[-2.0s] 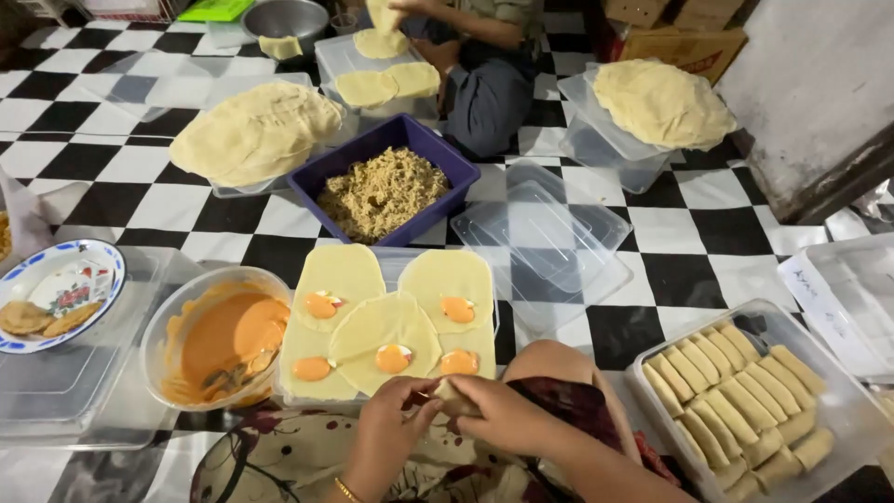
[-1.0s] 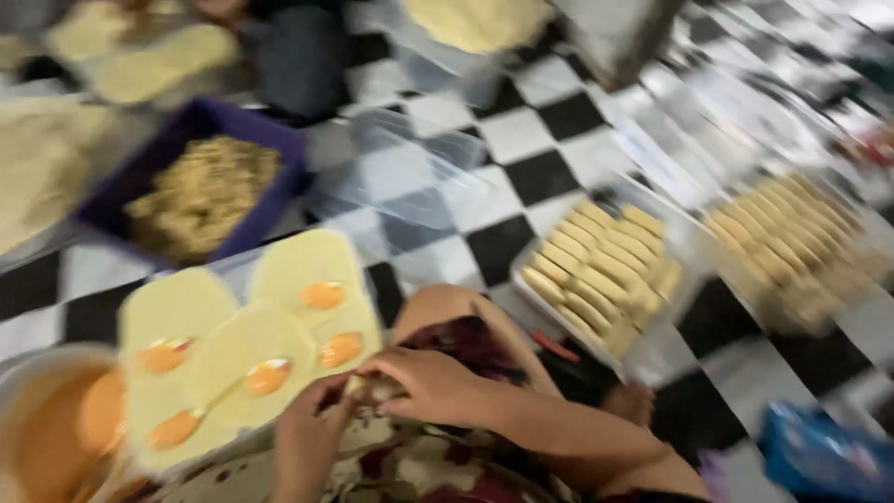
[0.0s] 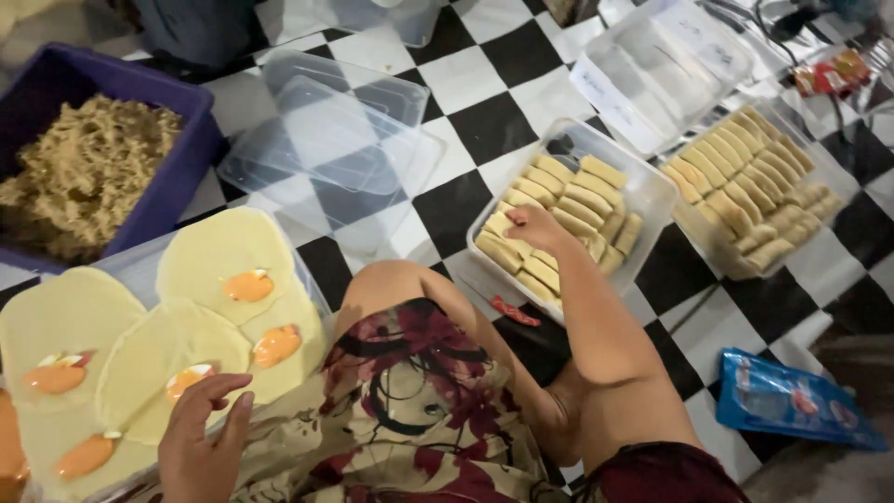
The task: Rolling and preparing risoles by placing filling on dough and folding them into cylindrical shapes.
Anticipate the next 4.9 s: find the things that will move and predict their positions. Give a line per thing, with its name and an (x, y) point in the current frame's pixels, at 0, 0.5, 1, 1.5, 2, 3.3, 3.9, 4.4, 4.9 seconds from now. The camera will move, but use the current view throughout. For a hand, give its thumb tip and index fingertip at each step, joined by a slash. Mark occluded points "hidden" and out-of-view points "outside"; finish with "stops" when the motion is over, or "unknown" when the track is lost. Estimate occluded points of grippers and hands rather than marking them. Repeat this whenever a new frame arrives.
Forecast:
filled risole wrapper: (175, 366) (175, 366) (175, 366) (173, 389) (162, 396) (158, 387) (141, 392) (182, 370) (151, 376)
left hand: (247, 404)/(244, 386) (166, 434)/(161, 418) (188, 449)/(168, 440) (167, 412)/(172, 399) (170, 430)/(157, 412) (175, 404)/(161, 403) (141, 444)/(137, 446) (181, 431)/(182, 419) (170, 434)/(170, 425)
right hand: (509, 235)/(510, 220) (510, 234)/(508, 227) (265, 351)/(250, 346) (229, 367)/(216, 372) (225, 369)/(201, 372) (200, 393)/(197, 391) (209, 377)/(201, 371) (273, 338)/(285, 333) (215, 376)/(225, 372)

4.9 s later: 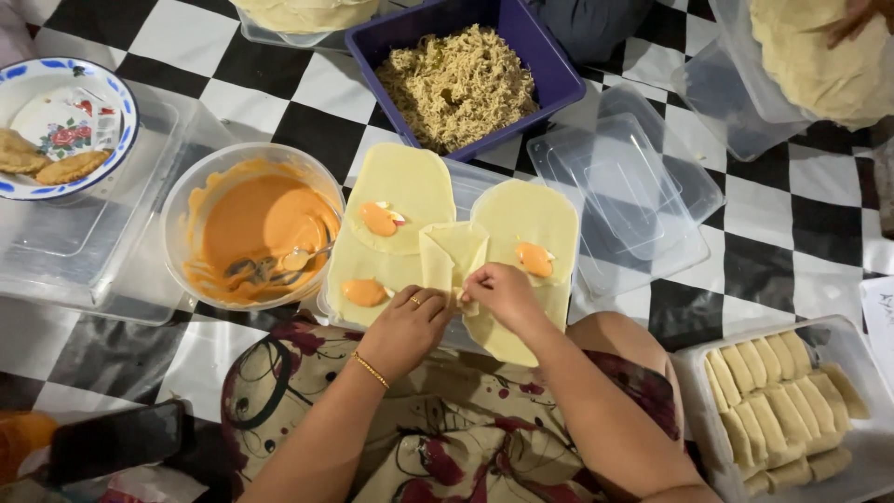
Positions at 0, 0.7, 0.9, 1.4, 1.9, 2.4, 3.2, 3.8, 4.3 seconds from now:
left hand: (443, 316)/(446, 309) (446, 320)/(438, 306) (443, 312)/(438, 308) (452, 329)/(448, 304) (437, 267)/(429, 252) (438, 241)/(424, 238) (434, 292)/(431, 271) (435, 305)/(436, 281) (429, 291)/(418, 287)
right hand: (464, 291)/(465, 292) (456, 256)/(462, 263) (456, 258)/(463, 265) (467, 216)/(465, 214) (450, 178)/(437, 206) (441, 226)/(447, 223) (461, 218)/(458, 225) (464, 261)/(473, 263) (482, 269)/(484, 272)

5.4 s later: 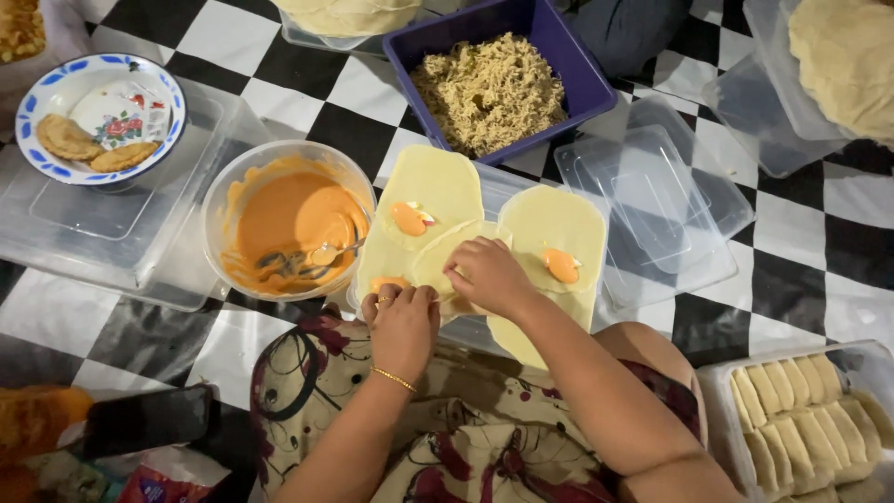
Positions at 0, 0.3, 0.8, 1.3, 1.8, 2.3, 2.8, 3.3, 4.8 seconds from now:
filled risole wrapper: (444, 263) (452, 261) (471, 269) (476, 271) (480, 264) (483, 269) (479, 268) (480, 271) (483, 254)
left hand: (435, 305)/(430, 302) (434, 301)/(432, 294) (478, 321)/(481, 311) (459, 316)/(456, 315) (471, 321)/(465, 287) (471, 309)/(475, 296) (489, 336)/(494, 305) (480, 337)/(483, 296) (466, 249)/(471, 245)
right hand: (449, 276)/(453, 275) (465, 300)/(455, 296) (488, 265)/(485, 258) (484, 272)/(493, 276) (486, 281)/(494, 281) (491, 318)/(491, 296) (504, 271)/(514, 273) (506, 277)/(514, 270) (504, 261)/(498, 259)

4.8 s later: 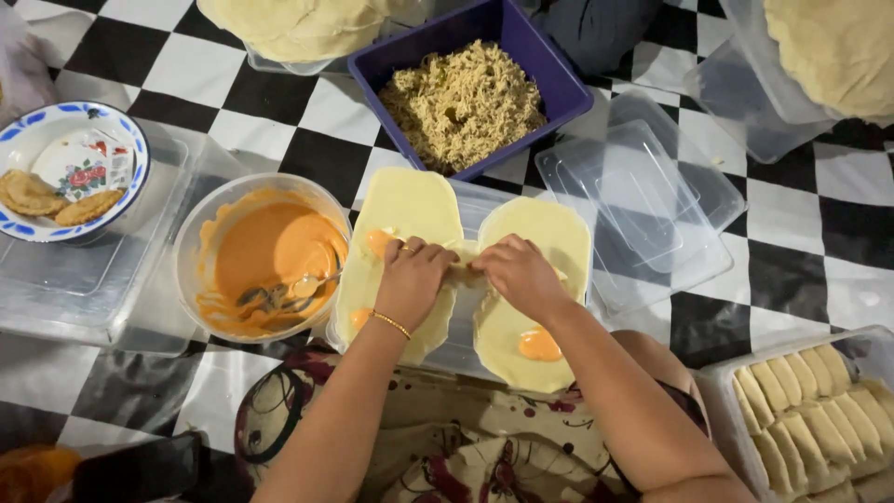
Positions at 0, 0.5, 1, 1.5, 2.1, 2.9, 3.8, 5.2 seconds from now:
filled risole wrapper: (465, 268) (469, 257) (471, 236) (476, 215) (468, 321) (507, 368) (527, 417) (761, 367)
left hand: (448, 265)/(452, 260) (452, 274)/(450, 256) (454, 236)/(454, 228) (443, 228)/(456, 201) (395, 285)/(480, 274) (425, 319)/(519, 318) (509, 406)/(501, 397) (527, 398)/(529, 376)
right hand: (488, 273)/(482, 272) (489, 277)/(480, 256) (489, 244)/(486, 241) (490, 221)/(489, 201) (471, 401)/(472, 289) (500, 441)/(505, 353) (536, 458)/(531, 401) (764, 379)/(769, 364)

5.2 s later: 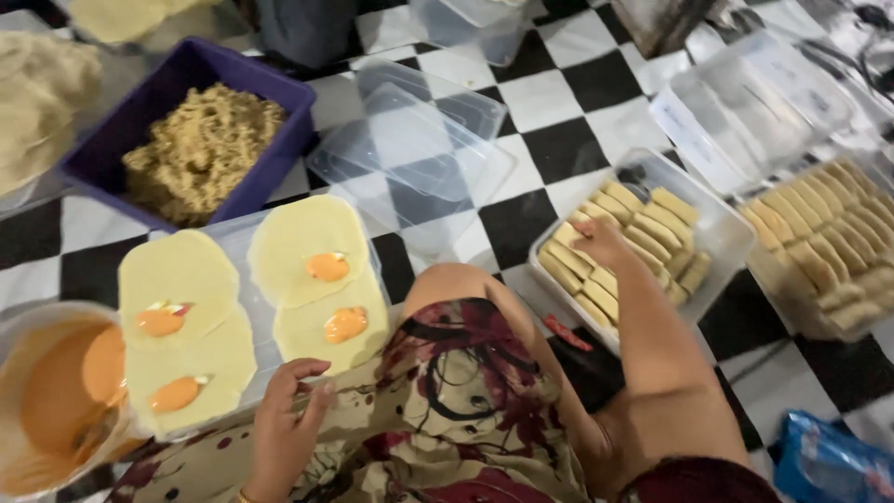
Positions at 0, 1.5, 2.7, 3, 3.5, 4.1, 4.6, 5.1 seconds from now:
filled risole wrapper: (176, 286) (176, 286) (199, 293) (188, 293) (181, 289) (207, 278) (180, 285) (206, 291)
clear plastic work tray: (251, 316) (292, 278) (327, 283) stops
left hand: (328, 389)/(325, 369) (190, 385)/(212, 382) (200, 334)/(199, 333) (197, 328)/(196, 326) (190, 328)/(191, 333) (215, 311)/(211, 310) (232, 318)/(227, 310) (223, 322)/(214, 306)
right hand: (577, 246)/(578, 231) (368, 349)/(314, 277) (233, 286)/(231, 285) (217, 321)/(204, 312) (211, 311)/(192, 311) (274, 274)/(275, 273) (214, 310)/(216, 305) (190, 270)/(201, 268)

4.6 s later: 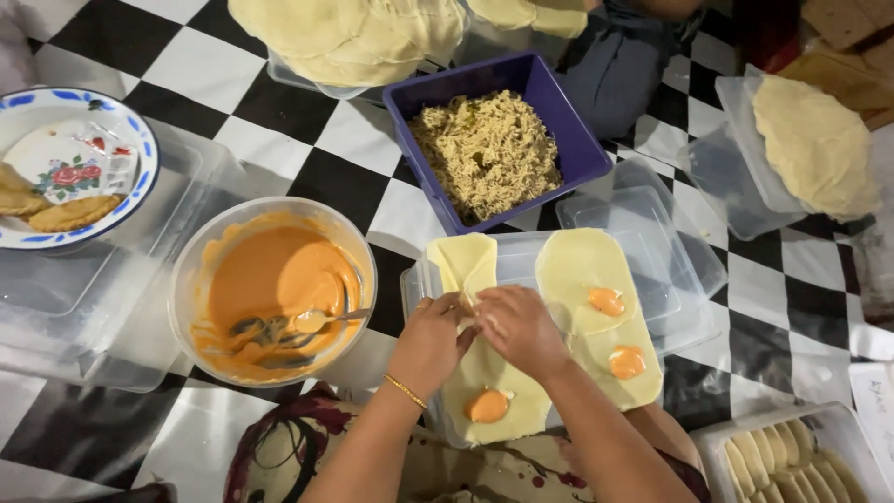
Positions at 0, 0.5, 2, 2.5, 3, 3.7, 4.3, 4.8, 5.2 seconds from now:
filled risole wrapper: (465, 274) (461, 285) (464, 280) (467, 278) (467, 275) (466, 281) (464, 272) (465, 254) (469, 254)
left hand: (477, 329)/(468, 315) (476, 333)/(468, 308) (467, 333)/(462, 309) (464, 322)/(461, 308) (465, 333)/(466, 301) (461, 332)/(455, 297) (462, 281)/(444, 257) (448, 269)/(450, 256) (453, 276)/(457, 257)
right hand: (479, 318)/(481, 314) (442, 246)/(447, 249) (452, 250)/(454, 247) (477, 329)/(475, 304) (483, 301)/(486, 280) (475, 330)/(477, 305) (480, 291)/(478, 279) (490, 268)/(482, 260) (483, 278)/(471, 254)

